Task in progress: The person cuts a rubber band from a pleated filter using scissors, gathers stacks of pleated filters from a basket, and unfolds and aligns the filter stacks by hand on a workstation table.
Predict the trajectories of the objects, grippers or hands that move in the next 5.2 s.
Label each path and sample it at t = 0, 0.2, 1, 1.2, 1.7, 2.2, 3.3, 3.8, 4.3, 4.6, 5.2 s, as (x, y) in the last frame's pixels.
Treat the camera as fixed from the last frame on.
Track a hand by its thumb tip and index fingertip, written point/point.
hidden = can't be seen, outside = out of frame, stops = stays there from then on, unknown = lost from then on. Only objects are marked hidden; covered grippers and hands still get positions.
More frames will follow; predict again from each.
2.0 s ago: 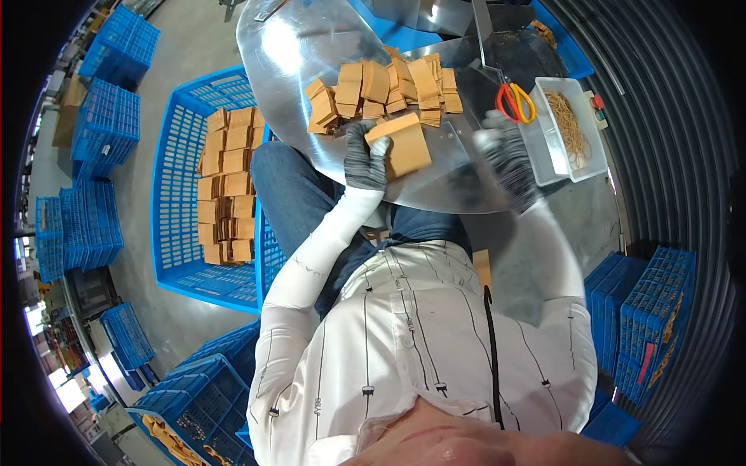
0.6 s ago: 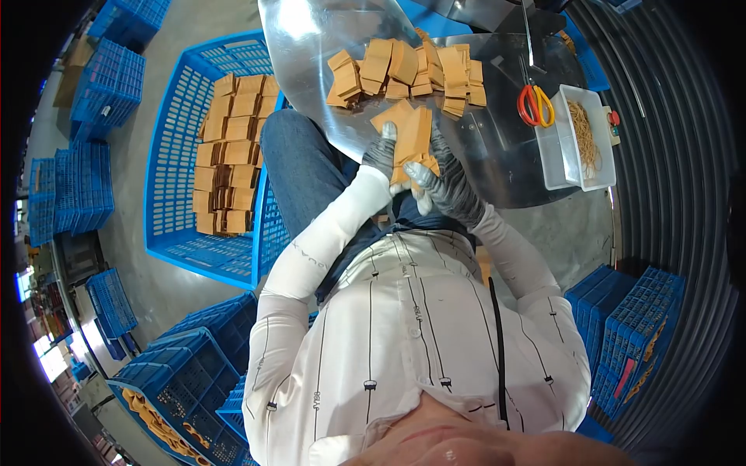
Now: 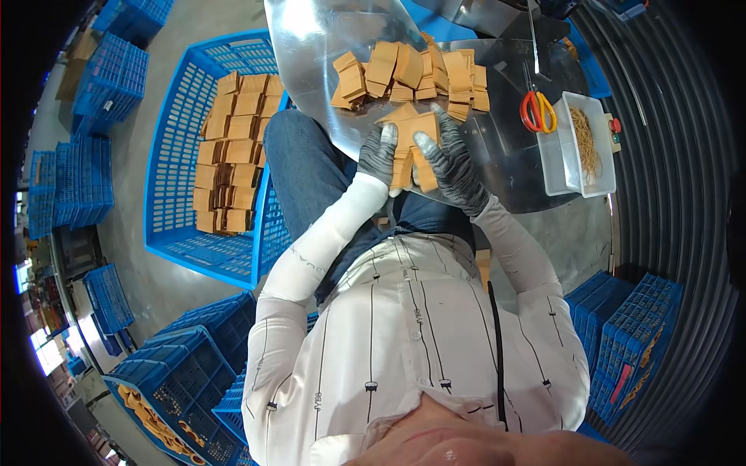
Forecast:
tan pleated filter stack: (416, 149) (418, 162) (394, 132) (400, 125) (415, 57) (415, 57) (415, 57) (415, 57) hidden hidden hidden
tan pleated filter stack: (396, 115) (396, 115) (396, 115) (396, 115) (405, 125) (410, 131) (408, 150) (411, 128) hidden hidden hidden
tan pleated filter stack: hidden hidden hidden hidden hidden hidden hidden hidden hidden (209, 225) (235, 209)
left hand: (391, 125)/(401, 120) (402, 135)/(399, 123) (383, 108)/(387, 99) (394, 108)/(385, 96) (402, 145)/(369, 117) (393, 122)/(380, 112) (388, 124)/(396, 127) (402, 108)/(403, 105) (382, 55)/(363, 35) (229, 155)/(230, 154) (241, 206)/(242, 209)
right hand: (420, 146)/(437, 109) (422, 133)/(429, 125) (442, 35)/(466, 26) (433, 82)/(444, 66) (452, 39)/(465, 29) (430, 135)/(435, 132) (412, 139)/(431, 106) (439, 88)/(423, 95) (448, 51)/(452, 41) (420, 121)/(423, 106) (366, 163)/(369, 165)

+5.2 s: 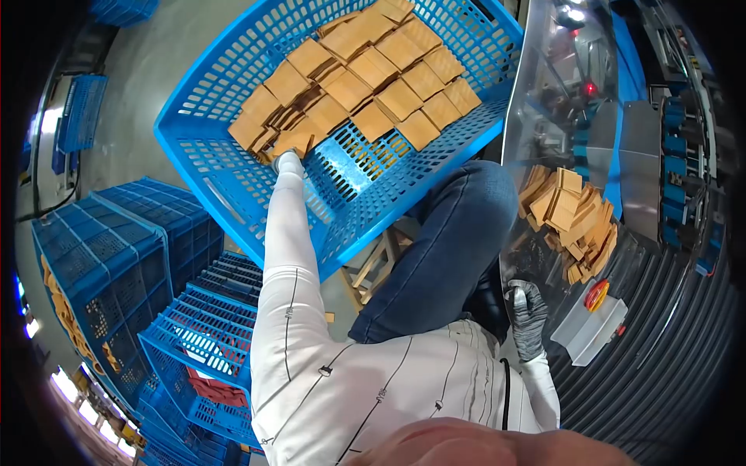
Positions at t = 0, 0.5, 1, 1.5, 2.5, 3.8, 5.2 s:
tan pleated filter stack: (291, 143) (407, 127) (588, 393) (567, 337) (563, 318) (564, 336) (551, 345)
left hand: (298, 141)/(295, 144) (363, 120)/(362, 106) (593, 327)/(584, 300) (568, 287)/(559, 273) (546, 298)/(568, 276) (558, 315)/(555, 293) (556, 307)/(550, 315)
right hand: (518, 292)/(514, 287) (553, 279)/(538, 251) (569, 350)/(585, 339) (611, 365)/(610, 363) (542, 315)/(550, 306) (570, 350)/(586, 340) (573, 338)/(558, 331)

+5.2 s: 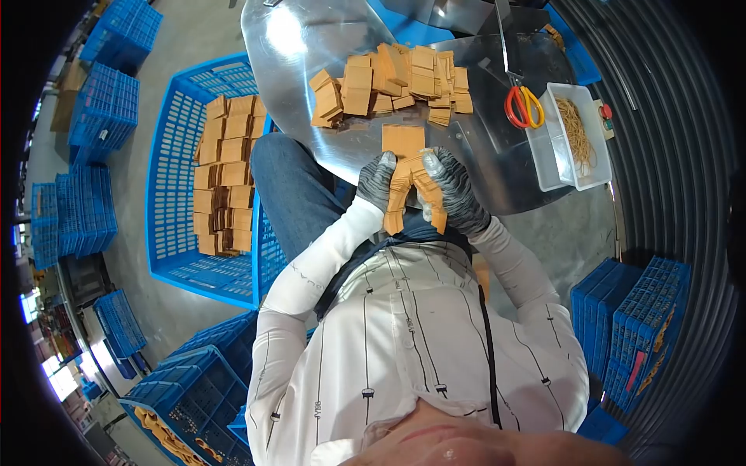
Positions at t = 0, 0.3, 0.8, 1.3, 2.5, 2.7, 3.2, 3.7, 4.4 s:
tan pleated filter stack: (413, 186) (407, 172) (452, 153) (492, 117) (492, 117) (492, 117) hidden hidden hidden
tan pleated filter stack: (403, 141) (403, 141) (403, 141) (414, 156) (423, 177) (425, 173) hidden hidden hidden
tan pleated filter stack: hidden hidden hidden hidden hidden hidden (218, 253) (231, 240) (217, 221)
left hand: (389, 156)/(405, 167) (393, 128)/(412, 136) (449, 156)/(441, 144) (398, 156)/(381, 132) (408, 146)/(407, 142) (409, 149)/(427, 155) (404, 131)/(397, 107) (249, 239)/(247, 241) (226, 221)/(223, 225)
right hand: (435, 158)/(417, 169) (497, 104)/(480, 106) (461, 155)/(459, 140) (432, 149)/(429, 150) (443, 149)/(433, 152) (455, 151)/(443, 148) (497, 94)/(504, 76) (385, 177)/(381, 167) (316, 177)/(323, 171)

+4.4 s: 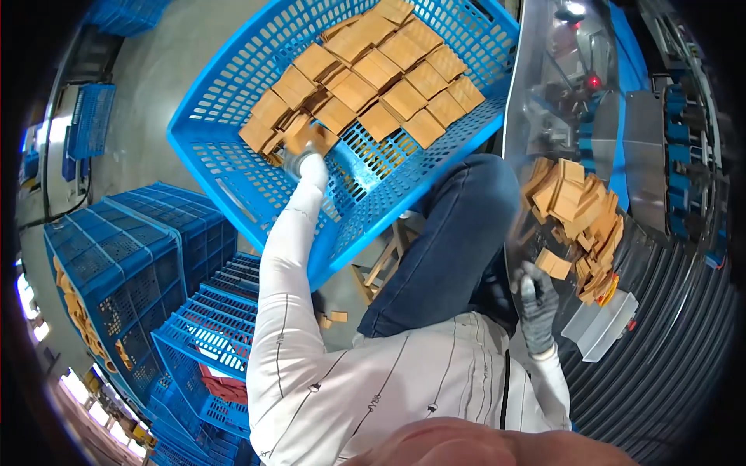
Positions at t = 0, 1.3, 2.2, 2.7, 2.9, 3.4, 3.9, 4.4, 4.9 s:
tan pleated filter stack: (307, 136) (560, 334) (561, 335) (580, 352) (579, 356) (555, 350) (567, 350) (556, 347) (561, 275)
left hand: (310, 138)/(299, 136) (558, 282)/(558, 266) (558, 315)/(573, 304) (574, 333)/(580, 318) (591, 332)/(599, 309) (561, 340)/(559, 319) (572, 330)/(570, 304) (570, 320)/(565, 323) (565, 260)/(564, 240)
right hand: (528, 281)/(524, 268) (600, 348)/(596, 345) (556, 322)/(564, 318) (577, 344)/(592, 336) (578, 337)/(582, 329) (549, 349)/(556, 331) (582, 343)/(586, 330) (579, 331)/(562, 330) (577, 316)/(595, 309)

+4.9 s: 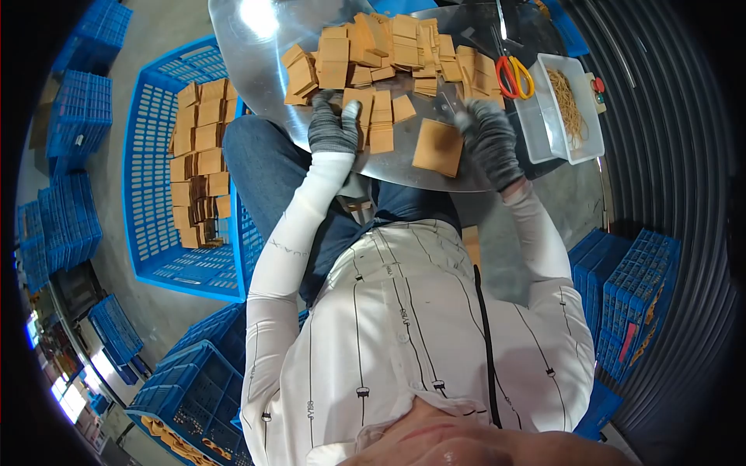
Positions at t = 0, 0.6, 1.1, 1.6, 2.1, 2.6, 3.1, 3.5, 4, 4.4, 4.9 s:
tan pleated filter stack: (362, 116) (368, 101) (368, 101) (368, 101) (368, 101) hidden hidden hidden hidden hidden hidden
tan pleated filter stack: (438, 148) (443, 146) (404, 148) (397, 154) (359, 167) (358, 110) hidden hidden hidden hidden hidden
left hand: (353, 104)/(334, 95) (407, 124)/(402, 108) (378, 124)/(379, 120) (380, 128)/(375, 119) (348, 134)/(362, 123) (360, 101)/(354, 88) (230, 223)/(232, 224) (204, 233)/(215, 233) (199, 191)/(204, 192) (171, 305)/(166, 313) (222, 229)/(223, 226)
right hand: (453, 125)/(469, 99) (459, 134)/(457, 128) (419, 125)/(422, 112) (419, 130)/(414, 118) (447, 108)/(448, 95) (438, 104)/(443, 86) (321, 174)/(313, 166) (308, 179)/(304, 173) (295, 174)/(291, 168) (296, 168)/(289, 163) (320, 170)/(318, 165)

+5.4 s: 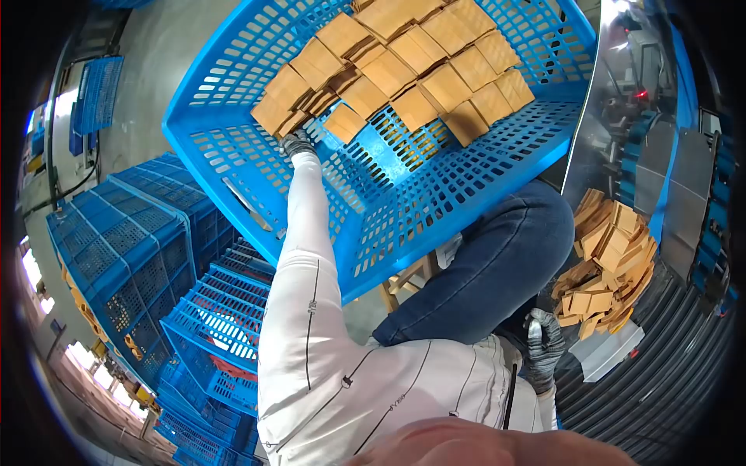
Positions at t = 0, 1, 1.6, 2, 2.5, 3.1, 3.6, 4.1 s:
yellow accordion-pleated filter strip: hidden (361, 296) (577, 443) (619, 400) (626, 398) (558, 414) (398, 260) hidden
left hand: (308, 148)/(301, 135) (332, 267)/(363, 262) outside/(625, 436) (609, 409)/(631, 361) (607, 402)/(617, 350) (543, 412)/(556, 383) (405, 268)/(400, 251) unknown
right hand: (533, 325)/(534, 316) (530, 365)/(534, 359) (567, 452)/(572, 435) (607, 423)/(624, 394) (616, 418)/(633, 389) (577, 442)/(602, 418) outside outside

